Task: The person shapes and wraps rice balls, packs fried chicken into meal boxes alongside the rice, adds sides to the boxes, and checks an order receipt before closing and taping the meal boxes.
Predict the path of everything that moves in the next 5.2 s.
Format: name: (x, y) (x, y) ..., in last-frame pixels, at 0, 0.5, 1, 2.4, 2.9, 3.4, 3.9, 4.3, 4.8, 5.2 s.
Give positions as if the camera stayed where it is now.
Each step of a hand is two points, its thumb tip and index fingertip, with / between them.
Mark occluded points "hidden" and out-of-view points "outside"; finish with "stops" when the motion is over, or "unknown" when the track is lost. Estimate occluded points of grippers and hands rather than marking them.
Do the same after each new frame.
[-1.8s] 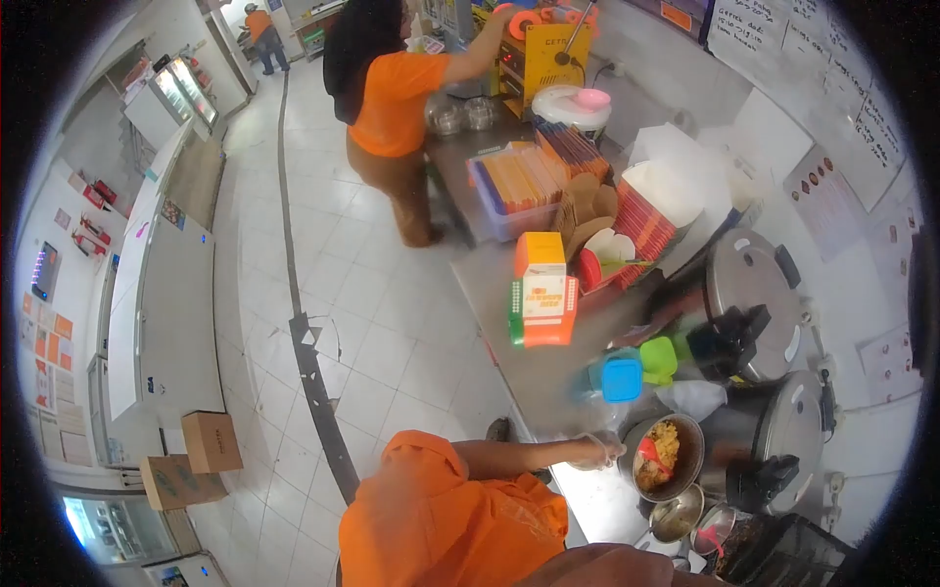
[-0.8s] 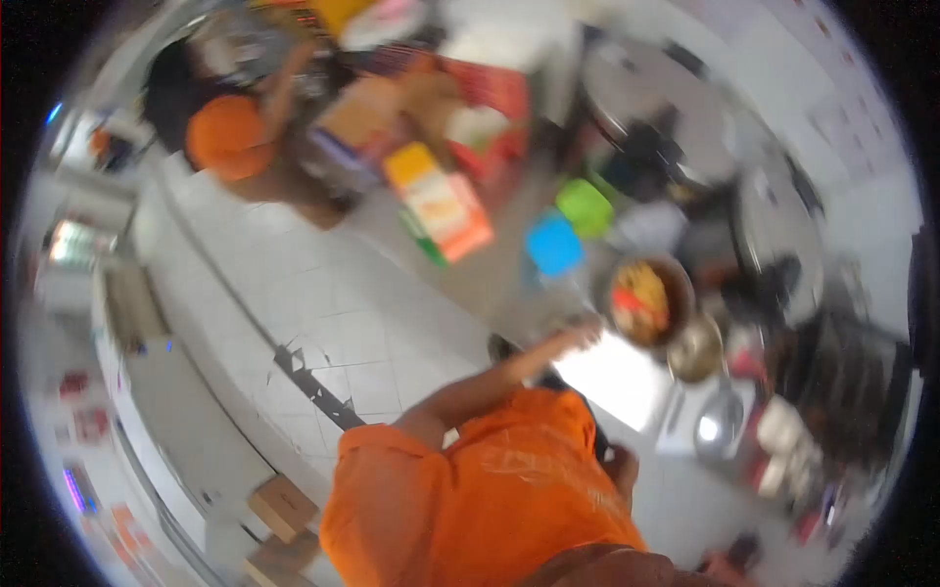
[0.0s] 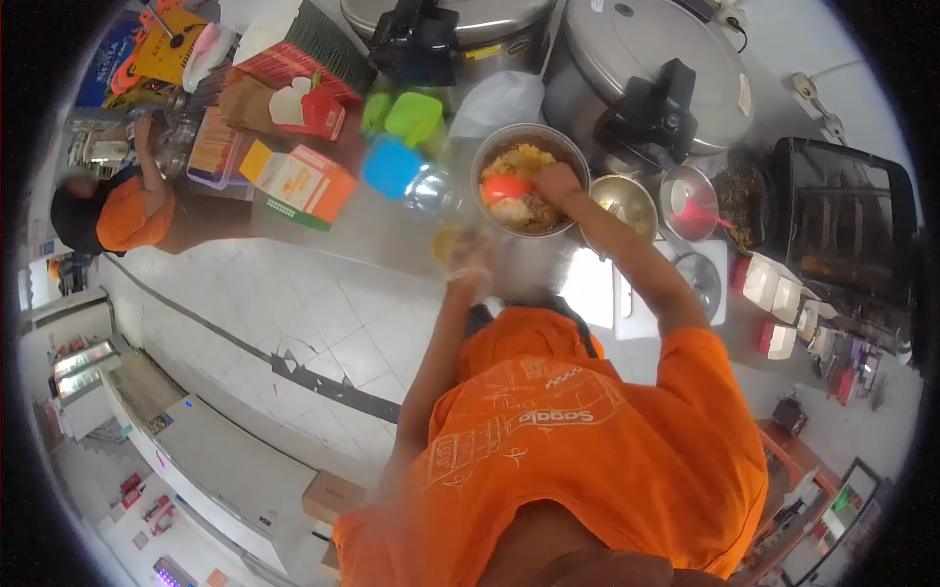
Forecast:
red rice paddle: (507, 186) (516, 206) (542, 179) (503, 198) (509, 198) (505, 188) (506, 209) (507, 197) (529, 194) (534, 193)
left hand: (487, 237)/(483, 231) (482, 228)/(480, 222) (497, 218)/(491, 212) (493, 214)/(486, 208) (491, 213)/(485, 207) (493, 221)/(491, 208) (496, 220)/(489, 210) (495, 228)/(492, 217) (496, 225)/(489, 212) (496, 225)/(490, 209)
right hand: (540, 188)/(542, 184) (540, 186)/(545, 185) (542, 193)/(553, 184) (532, 200)/(534, 197) (533, 194)/(540, 191) (518, 191)/(530, 190) (524, 197)/(535, 196) (520, 184)/(522, 183) (546, 189)/(551, 189) (544, 187)/(549, 185)

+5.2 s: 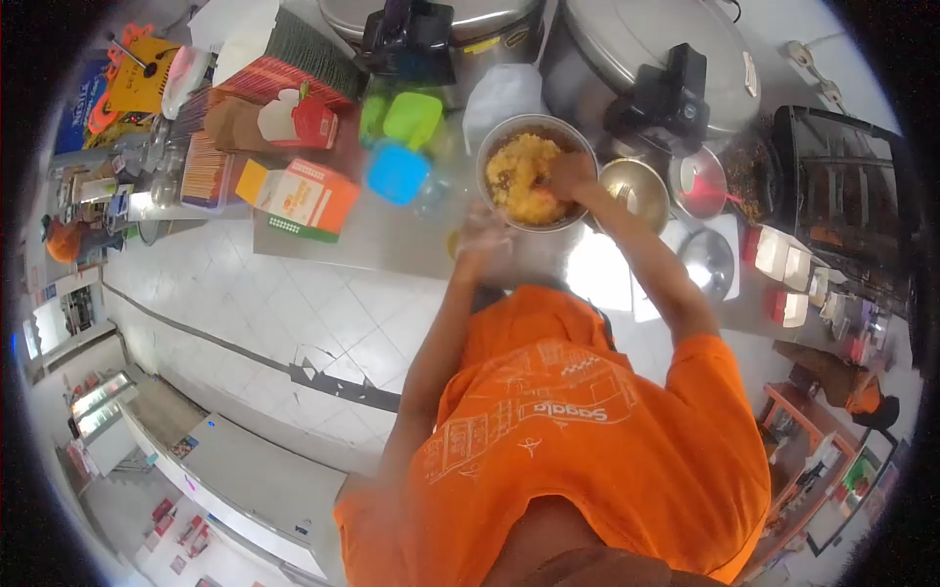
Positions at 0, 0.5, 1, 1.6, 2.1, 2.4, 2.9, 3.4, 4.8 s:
red rice paddle: (545, 185) (525, 204) (552, 191) (533, 193) (514, 167) (488, 177) (522, 147) (490, 179) (520, 167)
small rice mold cup: (457, 242) (456, 242) (461, 254) (471, 218) (452, 207) (480, 174) (453, 197) (453, 210) (514, 167)
left hand: (510, 222)/(501, 205) (503, 223)/(493, 211) (468, 267)/(456, 249) (442, 220)/(449, 206) (452, 195)/(445, 179) (446, 162)/(474, 150) (430, 184)/(445, 174) (430, 203)/(440, 187) (484, 149)/(517, 142)
right hand: (555, 178)/(559, 176) (552, 191)/(557, 190) (552, 181)/(564, 173) (529, 198)/(550, 188) (521, 167)/(526, 167) (533, 183)/(536, 176) (540, 152)/(546, 150) (522, 174)/(519, 167) (560, 202)/(552, 187)

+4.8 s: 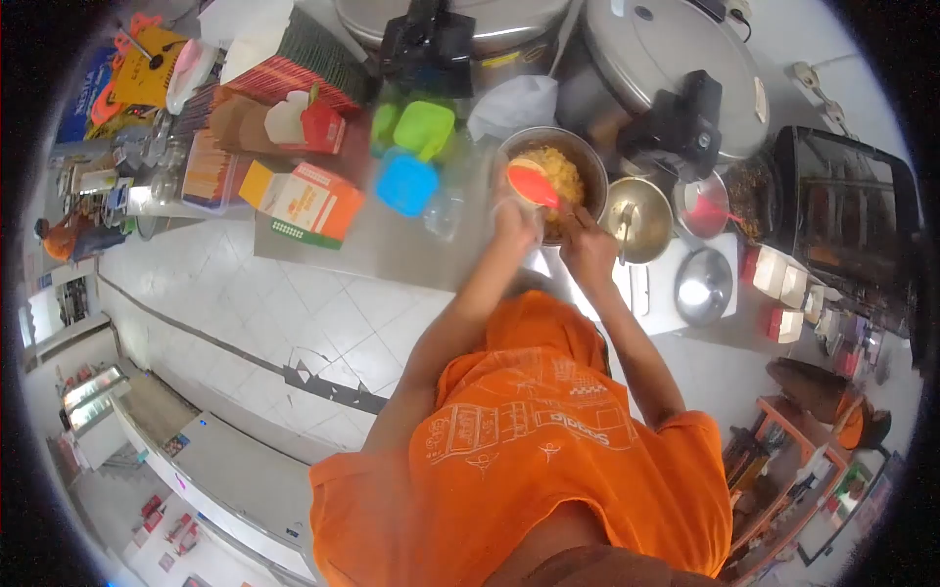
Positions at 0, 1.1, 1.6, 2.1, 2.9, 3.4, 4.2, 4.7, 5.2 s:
red rice paddle: (533, 185) (549, 208) (547, 180) (535, 190) (524, 198) (539, 194) stops
small rice mold cup: (526, 183) (490, 202) (506, 197) (534, 193) (513, 194) (486, 214) (417, 329) (396, 281) (533, 307)
white wrapping paper: (514, 106) (514, 106) (514, 106) (514, 106) (514, 106) (514, 106) (531, 169) (552, 292) (572, 286)
yellow rice ball: hidden hidden hidden hidden hidden (488, 215) (417, 331) (396, 284) (535, 312)
left hand: (497, 165)/(530, 159) (465, 186)/(484, 178) (475, 186)/(493, 173) (511, 171)/(540, 168) (499, 178)/(519, 172) (458, 204)/(488, 190) (390, 342)/(402, 311) (366, 287)/(395, 264) (529, 304)/(545, 296)
right hand: (571, 222)/(563, 206) (557, 212)/(576, 203) (588, 211)/(584, 207) (575, 229)/(566, 227) (561, 233)/(551, 232) (567, 202)/(570, 185) (567, 229)/(557, 213) (600, 284)/(607, 277) (621, 280)/(624, 278)

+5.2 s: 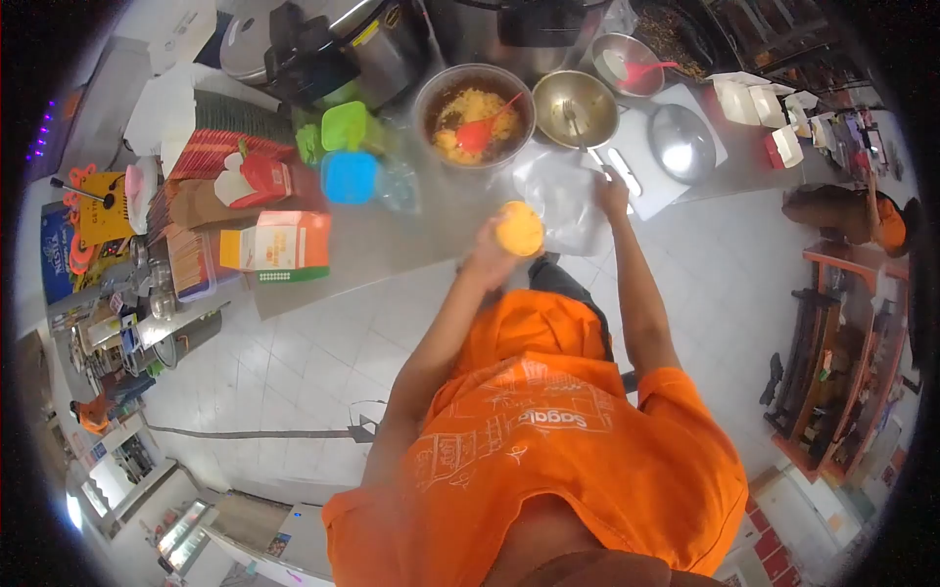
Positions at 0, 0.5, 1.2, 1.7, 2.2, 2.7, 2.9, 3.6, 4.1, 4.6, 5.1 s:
small rice mold cup: (519, 229) (553, 194) (541, 175) (454, 142) stops
white wrapping paper: (555, 203) (578, 199) (573, 196) (564, 197) (572, 181) (576, 184) (574, 184) (608, 167) (608, 167) (576, 197) (573, 196)
yellow rice ball: (520, 229) (564, 195) stops
clear plastic glove: hidden hidden hidden hidden hidden hidden hidden (481, 219) (466, 131) (460, 96) (460, 96)
left hand: (503, 217)/(519, 207) (583, 184)/(566, 169) (580, 157)/(568, 138) (552, 182)/(541, 158) (538, 227)/(534, 221) (529, 233)/(529, 224) (519, 201)/(519, 195) (496, 186)/(473, 180) (534, 175)/(500, 142) (569, 258)/(564, 251) (539, 240)/(541, 232)
right hand: (595, 171)/(599, 170) (612, 164)/(603, 167) (609, 171)/(602, 173) (607, 223)/(613, 219) (606, 240)/(611, 211) (614, 229)/(612, 225) (611, 203)/(611, 208) (520, 226)/(528, 176) (500, 118)/(509, 87) (602, 169)/(609, 157) (601, 254)/(593, 227)

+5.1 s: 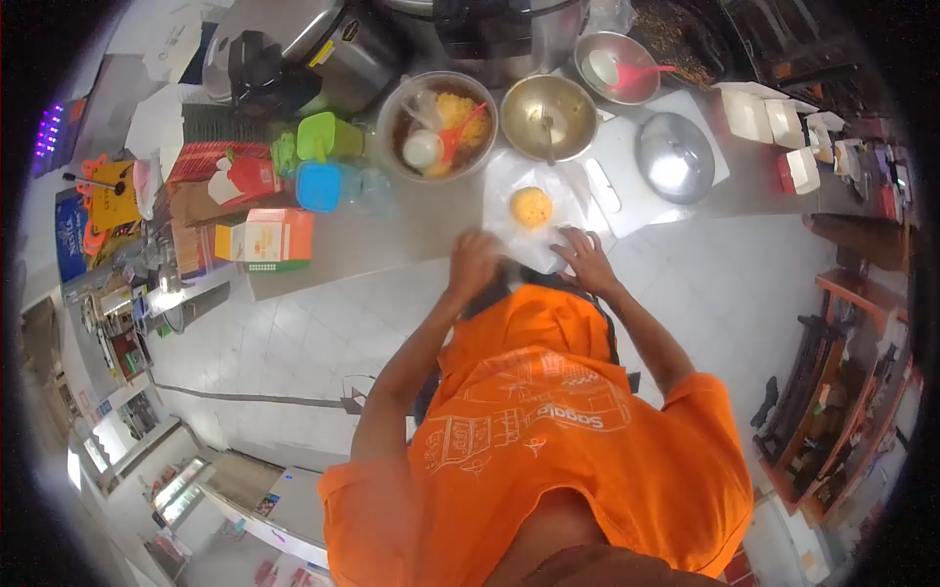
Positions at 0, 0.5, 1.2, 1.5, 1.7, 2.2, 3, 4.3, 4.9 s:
white wrapping paper: (532, 213) (532, 207) (538, 209) (537, 203) (539, 208) (515, 212) (526, 220) (635, 228) (775, 223)
yellow rice ball: (530, 207) (530, 207) (530, 207) (526, 207) (522, 208) (512, 208) (529, 219) (618, 221) (756, 213)
left hand: (495, 254)/(497, 247) (490, 240)/(492, 233) (520, 218)/(517, 200) (541, 241)/(547, 215) (534, 222)/(539, 200) (484, 206)/(488, 193) (505, 211)/(511, 206) (614, 209)/(624, 202) (748, 180)/(744, 187)
right hand: (564, 271)/(556, 244) (572, 253)/(570, 247) (576, 213)/(584, 214) (553, 183)/(563, 166) (552, 192)/(552, 183) (552, 235)/(545, 228) (548, 231)/(552, 213) (642, 228)/(640, 217) (771, 210)/(777, 205)

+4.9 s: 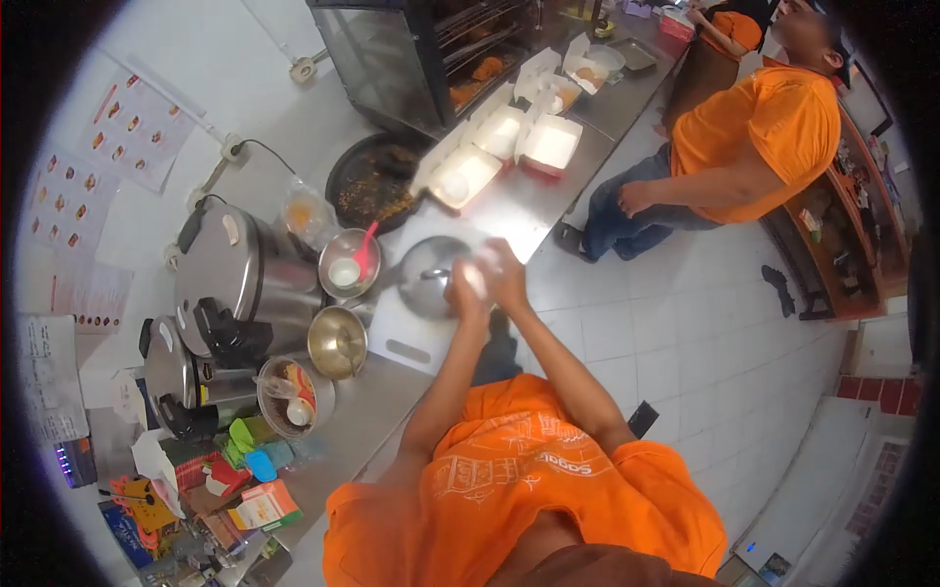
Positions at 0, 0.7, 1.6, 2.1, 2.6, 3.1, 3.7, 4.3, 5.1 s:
white wrapping paper: (474, 277) (483, 191) (524, 127) (552, 121) (539, 161) (515, 140) hidden hidden hidden
yellow rice ball: (474, 277) (483, 199) (522, 135) (552, 125) (539, 162) (515, 140) hidden hidden hidden
red and white meal box: (549, 145) (550, 135) (552, 166) (543, 148) stops
left hand: (453, 258)/(468, 259) (471, 195)/(477, 196) (502, 142)/(503, 144) (540, 140)/(527, 145) (525, 181)/(518, 185) (445, 254)/(452, 254) (400, 349)/(411, 345) (440, 498)/(441, 491) (407, 523)/(408, 518)
right hand: (481, 261)/(483, 249) (531, 160)/(532, 152) (555, 152)/(549, 148) (552, 141)/(543, 134) (531, 168)/(531, 156) (474, 190)/(469, 195) (394, 318)/(396, 326) (289, 412)/(289, 403) (423, 376)/(420, 380)

